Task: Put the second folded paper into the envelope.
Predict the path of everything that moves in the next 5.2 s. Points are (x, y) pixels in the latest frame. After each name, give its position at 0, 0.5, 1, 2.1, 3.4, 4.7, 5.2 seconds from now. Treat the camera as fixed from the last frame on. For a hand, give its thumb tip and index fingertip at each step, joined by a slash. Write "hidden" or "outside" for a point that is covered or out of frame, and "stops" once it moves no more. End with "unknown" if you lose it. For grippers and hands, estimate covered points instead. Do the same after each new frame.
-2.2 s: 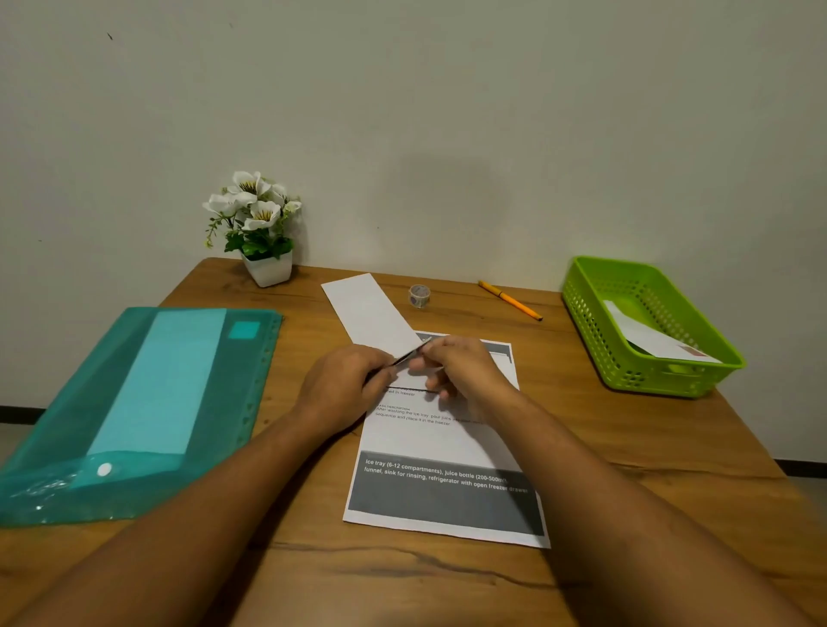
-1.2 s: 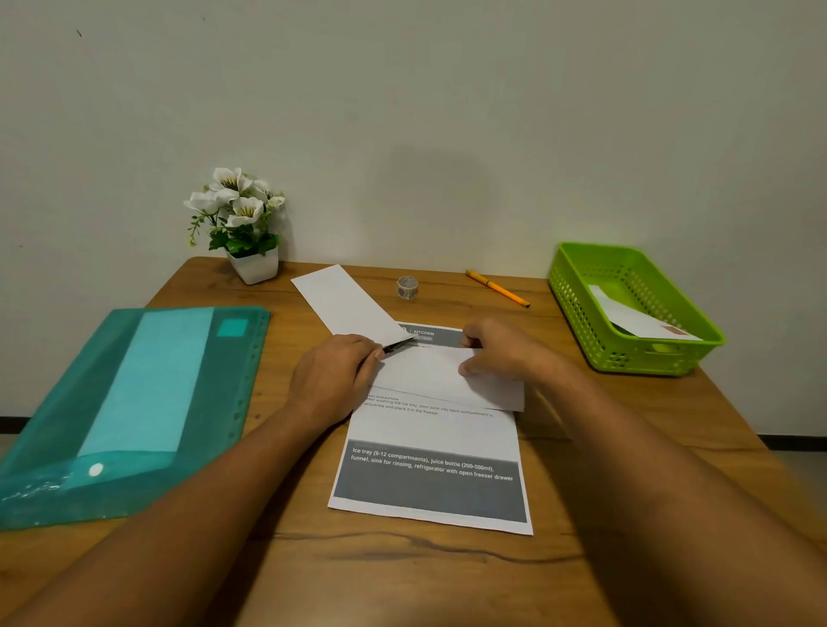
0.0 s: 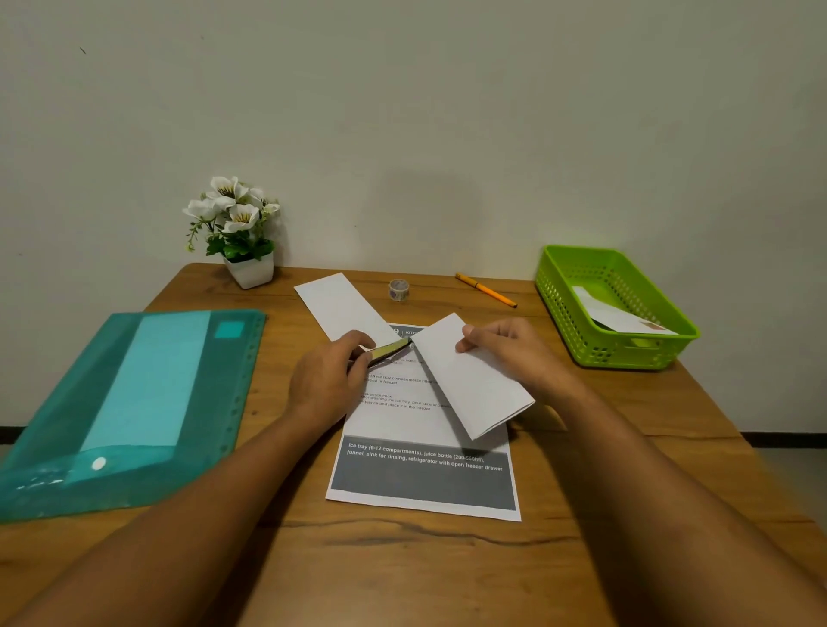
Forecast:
white envelope: (348, 317) (332, 315) (340, 316) (366, 316) (368, 315) (393, 203) (410, 289)
folded white paper: (472, 375) (472, 375) (438, 389) (417, 381) hidden hidden hidden
left hand: (369, 348)/(371, 339) (372, 356)/(376, 339) (377, 367)/(388, 347) (379, 375)/(394, 358) (377, 378)/(394, 356) (394, 121)/(396, 117) (395, 207)/(388, 187)
right hand: (464, 331)/(458, 352) (466, 326)/(460, 350) (429, 336)/(425, 361) (427, 364)/(435, 340) (405, 356)/(415, 349) (462, 127)/(470, 116) (451, 215)/(452, 198)

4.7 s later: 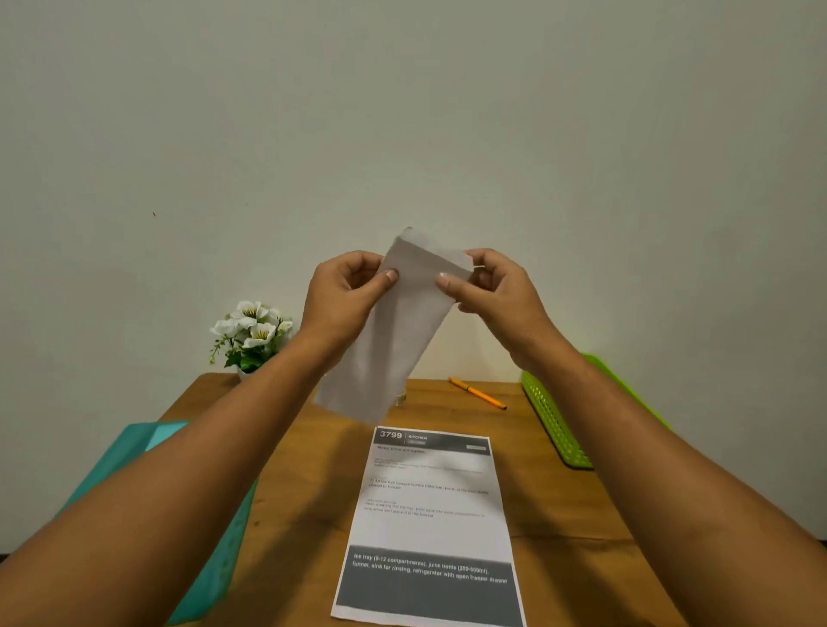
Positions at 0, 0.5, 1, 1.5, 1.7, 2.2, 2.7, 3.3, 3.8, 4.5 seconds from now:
white envelope: (393, 330) (407, 398) (395, 400) (392, 415) (394, 420) (404, 415) (422, 426) (391, 468) (407, 471) (422, 473)
left hand: (393, 272)/(395, 269) (394, 331)/(388, 316) (381, 335)/(377, 295) (378, 338)/(383, 325) (383, 340)/(386, 329) (376, 331)/(384, 328) (346, 381)/(332, 407) (321, 481)/(299, 498) (315, 481)/(305, 489) (312, 485)/(311, 481)
right hand: (443, 277)/(449, 267) (439, 336)/(439, 323) (428, 341)/(425, 308) (414, 341)/(412, 326) (410, 339)/(409, 338) (418, 330)/(414, 337) (429, 402)/(425, 392) (402, 443)/(390, 437) (346, 497)/(327, 481) (357, 472)/(329, 453)

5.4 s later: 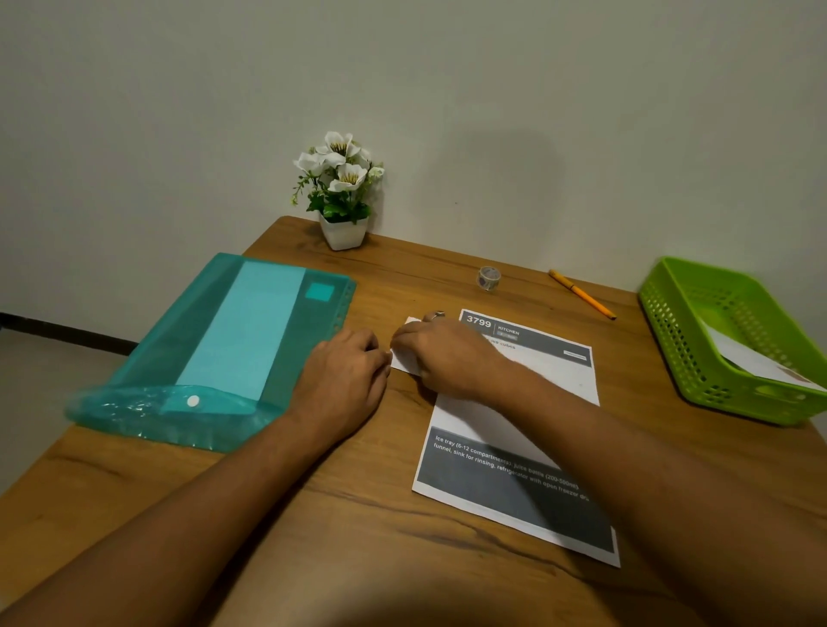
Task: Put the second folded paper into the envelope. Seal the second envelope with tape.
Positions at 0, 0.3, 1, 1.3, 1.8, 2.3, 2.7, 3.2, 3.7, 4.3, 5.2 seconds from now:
white envelope: (507, 367) (462, 367) (496, 362) (504, 360) (494, 364) (489, 363) (467, 361) (488, 363) (475, 366) stops
small tape roll: (488, 278) (488, 278) (488, 278) (488, 278) (488, 278) (488, 278) (488, 278) (488, 278) (492, 278) (499, 295) (487, 349)
left hand: (389, 363)/(385, 354) (387, 364)/(385, 355) (399, 363)/(397, 351) (397, 364)/(395, 354) (398, 363)/(399, 352) (395, 361)/(397, 354) (393, 357)/(394, 351) (425, 333)/(422, 331) (488, 289)/(489, 269) (501, 293)/(495, 297) (489, 351)/(474, 361)
right hand: (413, 353)/(393, 340) (427, 338)/(402, 320) (422, 336)/(412, 335) (413, 353)/(402, 350) (430, 346)/(413, 331) (428, 342)/(407, 322) (471, 348)/(461, 328) (558, 360)/(552, 352) (558, 360)/(552, 349) (556, 360)/(550, 348) (490, 353)/(498, 354)

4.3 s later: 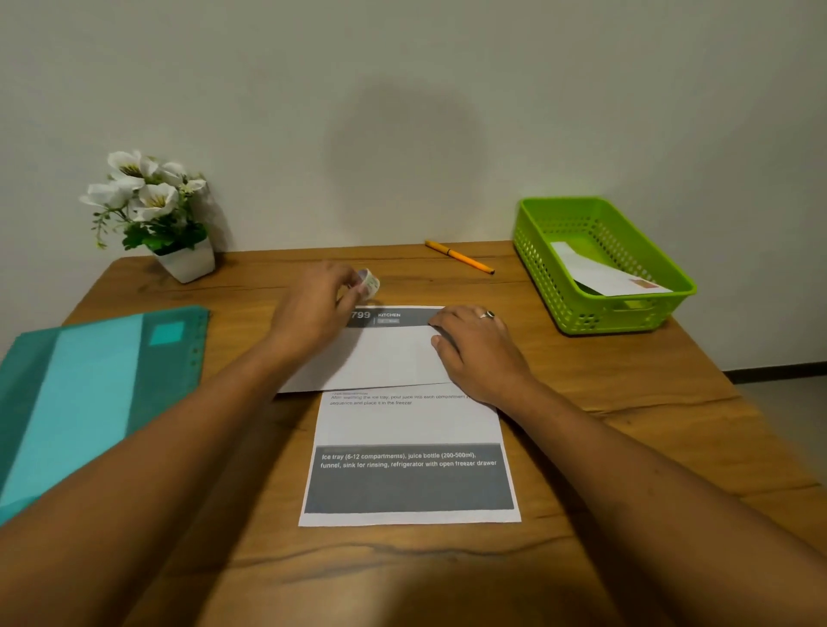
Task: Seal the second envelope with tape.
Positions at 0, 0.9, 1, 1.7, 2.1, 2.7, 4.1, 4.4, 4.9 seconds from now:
white envelope: (375, 359) (369, 365) (369, 365) (369, 365) (369, 365) (369, 365) (344, 361) stops
small tape roll: (366, 284) (361, 347) (360, 347) (363, 347) (361, 345) (357, 281) (346, 261) stops
stamp-like piece of tape: hidden hidden hidden (374, 348) (389, 344) (430, 330) (434, 329) (428, 332) (429, 332)
left hand: (362, 284)/(360, 289) (355, 350)/(353, 362) (356, 350)/(353, 362) (354, 355)/(355, 341) (349, 353)/(348, 342) (353, 287)/(356, 282) (423, 351)/(409, 311) (423, 351)/(412, 311) (421, 349)/(423, 325)
right hand: (438, 335)/(432, 323) (362, 350)/(372, 348) (363, 350)/(372, 353) (380, 341)/(378, 351) (398, 336)/(397, 341) (430, 323)/(440, 329) (429, 324)/(448, 326) (429, 323)/(451, 322) (434, 322)/(455, 321)

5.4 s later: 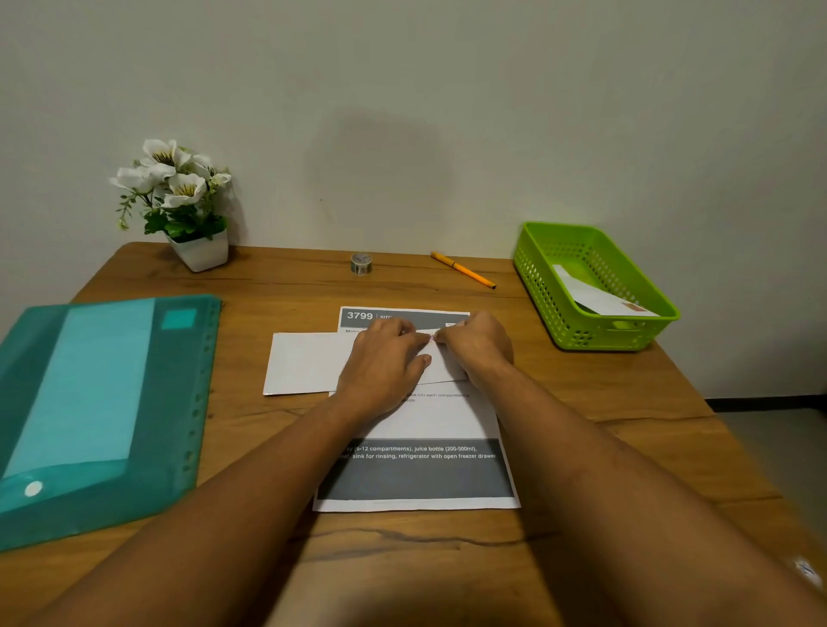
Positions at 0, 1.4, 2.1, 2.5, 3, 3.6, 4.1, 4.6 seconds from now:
white envelope: (348, 361) (347, 360) (347, 361) (348, 361) (346, 362) (348, 362) (348, 361) (374, 359)
left hand: (426, 351)/(427, 331) (428, 353)/(418, 329) (428, 352)/(418, 328) (428, 351)/(418, 327) (429, 352)/(419, 328) (429, 352)/(418, 320) (431, 351)/(413, 304) (338, 332)/(315, 300)
right hand: (436, 331)/(457, 330) (423, 328)/(453, 333) (446, 338)/(456, 338) (429, 342)/(452, 338) (443, 330)/(456, 336) (428, 340)/(453, 337) (445, 333)/(455, 333) (430, 359)/(452, 336)

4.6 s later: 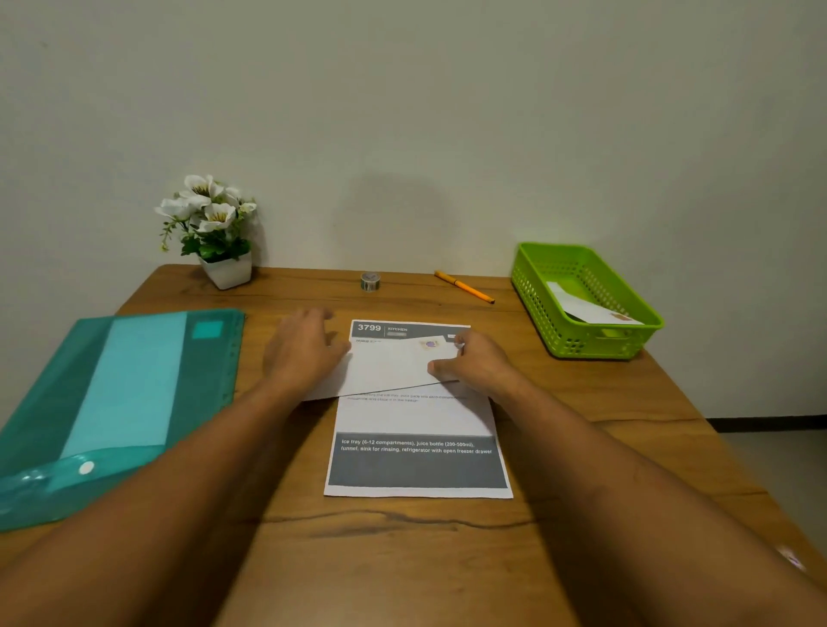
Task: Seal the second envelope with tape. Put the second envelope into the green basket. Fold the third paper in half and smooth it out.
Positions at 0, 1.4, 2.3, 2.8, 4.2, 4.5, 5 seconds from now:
white envelope: (381, 366) (451, 289) (613, 307) (595, 304) stops
stamp-like piece of tape: (430, 344) (529, 290) (597, 309) (631, 318) stops
printed sheet with grey bands: (413, 405) (413, 405) (413, 405) (413, 405) (381, 409) (385, 414) (392, 422)
left hand: (349, 339)/(329, 312) (360, 287)/(363, 279) (544, 288)/(527, 298) (440, 321)/(434, 324) (363, 351)/(349, 316) (351, 359)/(340, 314) (352, 371)/(354, 314)
right hand: (432, 364)/(453, 345) (539, 307)/(543, 307) (650, 329)/(653, 331) (589, 316)/(602, 337) (408, 355)/(427, 317) (403, 367)/(422, 323) (416, 380)/(417, 319)

